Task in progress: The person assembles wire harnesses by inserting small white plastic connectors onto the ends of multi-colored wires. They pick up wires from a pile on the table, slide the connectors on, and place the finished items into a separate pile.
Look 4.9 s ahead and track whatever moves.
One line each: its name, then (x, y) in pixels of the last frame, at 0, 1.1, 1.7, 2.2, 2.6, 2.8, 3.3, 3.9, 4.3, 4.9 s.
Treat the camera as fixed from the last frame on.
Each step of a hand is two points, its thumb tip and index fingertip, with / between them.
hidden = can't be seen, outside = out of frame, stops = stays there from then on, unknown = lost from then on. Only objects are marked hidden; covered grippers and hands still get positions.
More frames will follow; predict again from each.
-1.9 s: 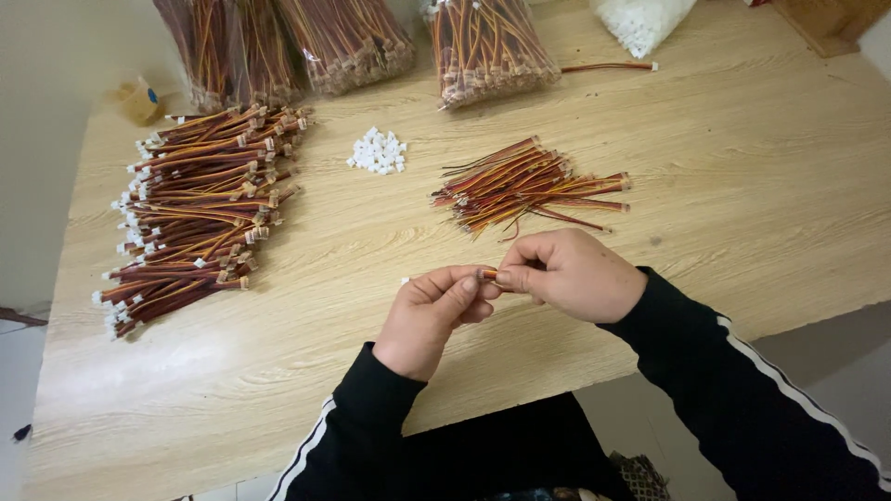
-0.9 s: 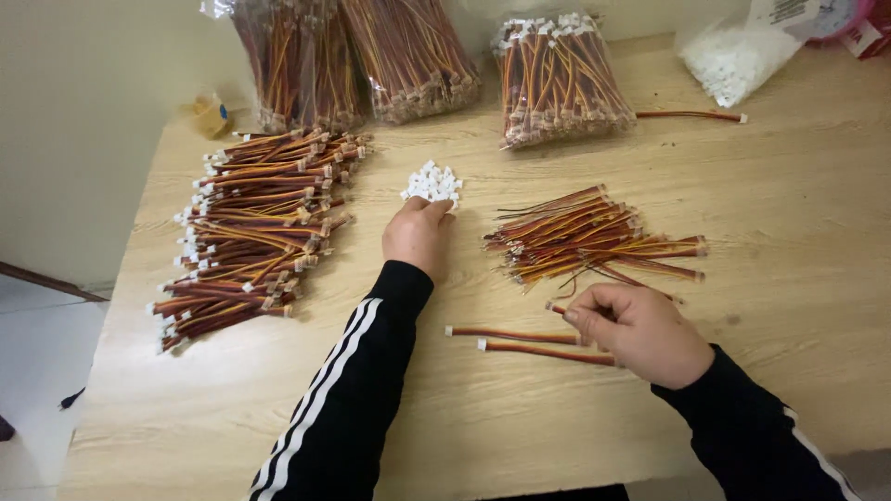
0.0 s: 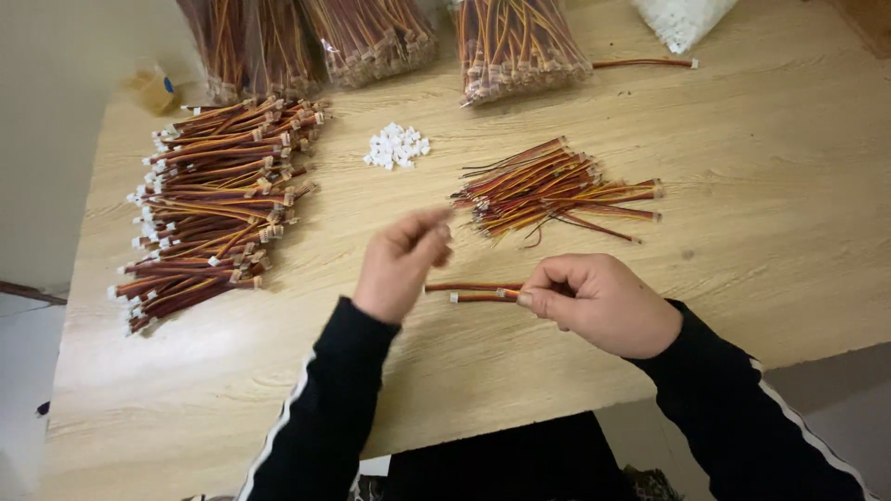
red, orange and yellow wire: (518, 295) (517, 318) (520, 316) stops
left hand: (447, 234)/(452, 216) (485, 307)/(499, 290) (484, 307)/(498, 292) (488, 308)/(498, 293) stops
right hand: (527, 297)/(531, 310) (531, 322)/(541, 335) (533, 318)/(543, 332) (534, 317)/(542, 328) (534, 317)/(547, 326) (533, 317)/(544, 326) (534, 315)/(551, 324) (533, 318)/(552, 327) (534, 318)/(554, 330) (533, 318)/(543, 320)

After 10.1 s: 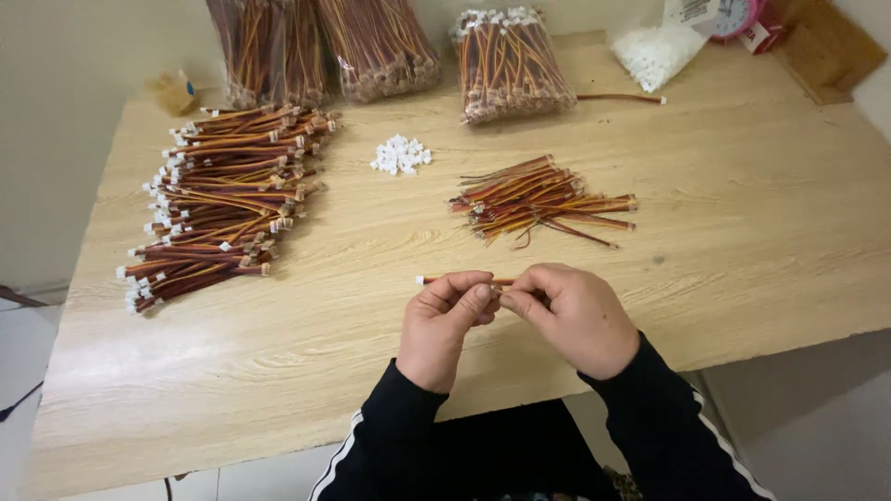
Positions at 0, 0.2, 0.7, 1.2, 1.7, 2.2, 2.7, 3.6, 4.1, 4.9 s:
small white plastic connector: hidden hidden hidden (473, 285) (478, 286) (476, 287) hidden hidden (457, 302) (457, 302)
red, orange and yellow wire: hidden hidden hidden hidden hidden hidden hidden (584, 205) (571, 198) (514, 268)
left hand: (485, 288)/(489, 276) (480, 293)/(482, 281) (475, 295)/(477, 283) (466, 284)/(470, 272) (470, 285)/(474, 273) (471, 286)/(476, 276) (480, 302)/(486, 299) (456, 285)/(453, 274) (451, 281)/(454, 271) (520, 274)/(514, 241)
right hand: (507, 297)/(514, 300) (497, 301)/(504, 306) (491, 298)/(497, 304) (491, 288)/(494, 296) (493, 291)/(496, 297) (491, 289)/(496, 294) (496, 296)/(501, 309) (627, 208)/(628, 198) (634, 187)/(638, 182) (537, 262)/(540, 250)

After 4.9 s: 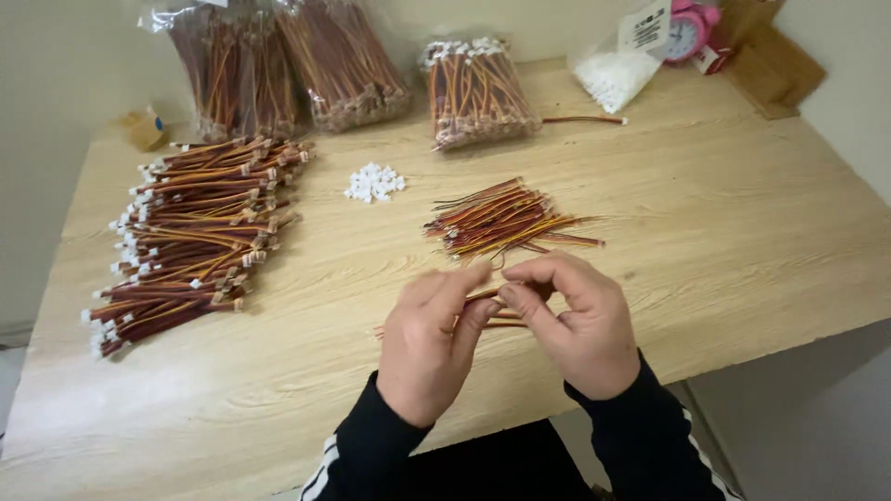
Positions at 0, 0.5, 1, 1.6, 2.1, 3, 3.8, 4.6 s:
red, orange and yellow wire: (487, 294) (490, 296) (498, 284) (477, 302) (476, 301) (477, 296) (477, 261) (479, 269)
left hand: (493, 300)/(486, 268) (489, 304)/(494, 308) (443, 300)/(449, 303) (468, 301)/(470, 308) (470, 298)/(470, 303) (464, 291)/(468, 297) (390, 211)/(393, 205) (383, 225)/(380, 217)
right hand: (509, 287)/(511, 275) (494, 291)/(497, 299) (550, 250)/(549, 263) (482, 294)/(489, 298) (482, 291)/(481, 297) (482, 294)/(479, 301) (483, 256)/(484, 269) (488, 268)/(489, 278)

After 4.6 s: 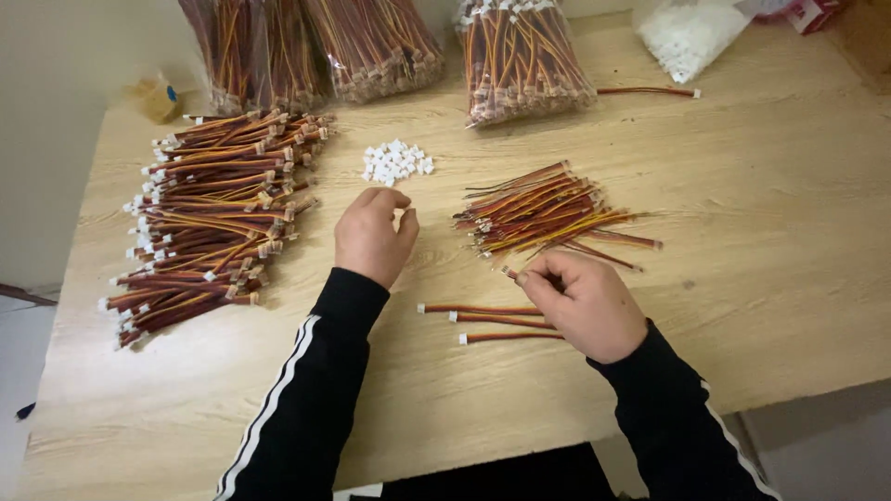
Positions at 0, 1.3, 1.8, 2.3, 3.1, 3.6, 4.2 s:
red, orange and yellow wire: (515, 276) (523, 333) (523, 323) (522, 329) (512, 353) (517, 346) (519, 342)
left hand: (408, 214)/(405, 205) (506, 312)/(507, 323) (493, 306)/(504, 314) (502, 318)/(507, 312) (495, 358)/(497, 354) (501, 348)/(506, 351) (465, 337)/(476, 331)
right hand: (525, 275)/(525, 286) (534, 334)/(537, 343) (533, 324)/(532, 335) (536, 331)/(536, 343) (522, 351)/(538, 361) (528, 347)/(541, 357) (530, 346)/(538, 353)

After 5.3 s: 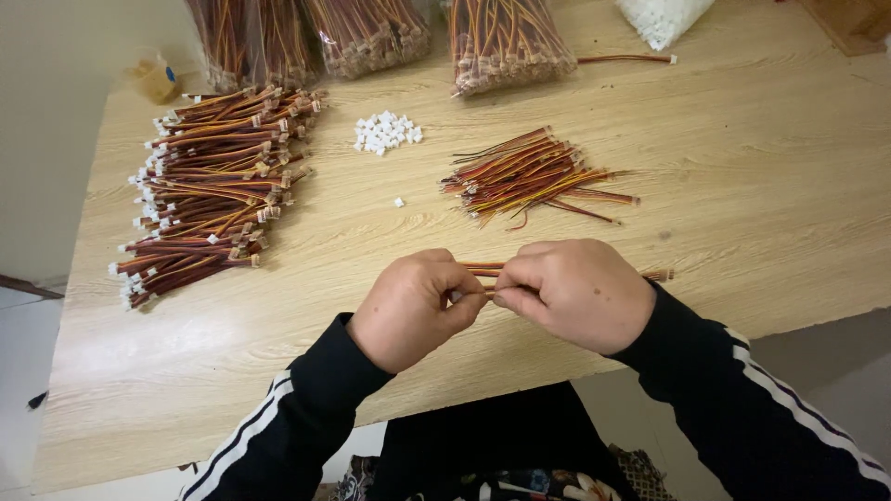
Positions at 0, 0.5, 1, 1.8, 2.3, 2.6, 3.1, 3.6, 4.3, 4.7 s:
red, orange and yellow wire: (491, 291) (487, 282) (490, 285) (497, 274) (486, 277) (487, 277) (483, 287) stops
left hand: (480, 301)/(478, 297) (472, 290)/(476, 287) (479, 286)/(485, 277) (457, 279)/(458, 267) (447, 278)/(463, 262) (447, 280)/(457, 271) (457, 280)/(470, 266) stops
right hand: (502, 293)/(513, 296) (493, 287)/(505, 292) (499, 284)/(512, 290) (511, 275)/(510, 283) (496, 278)/(497, 285) (495, 278)/(498, 285) (495, 287)/(499, 299) (493, 289)/(503, 303) (494, 284)/(500, 293) (493, 285)/(501, 294)

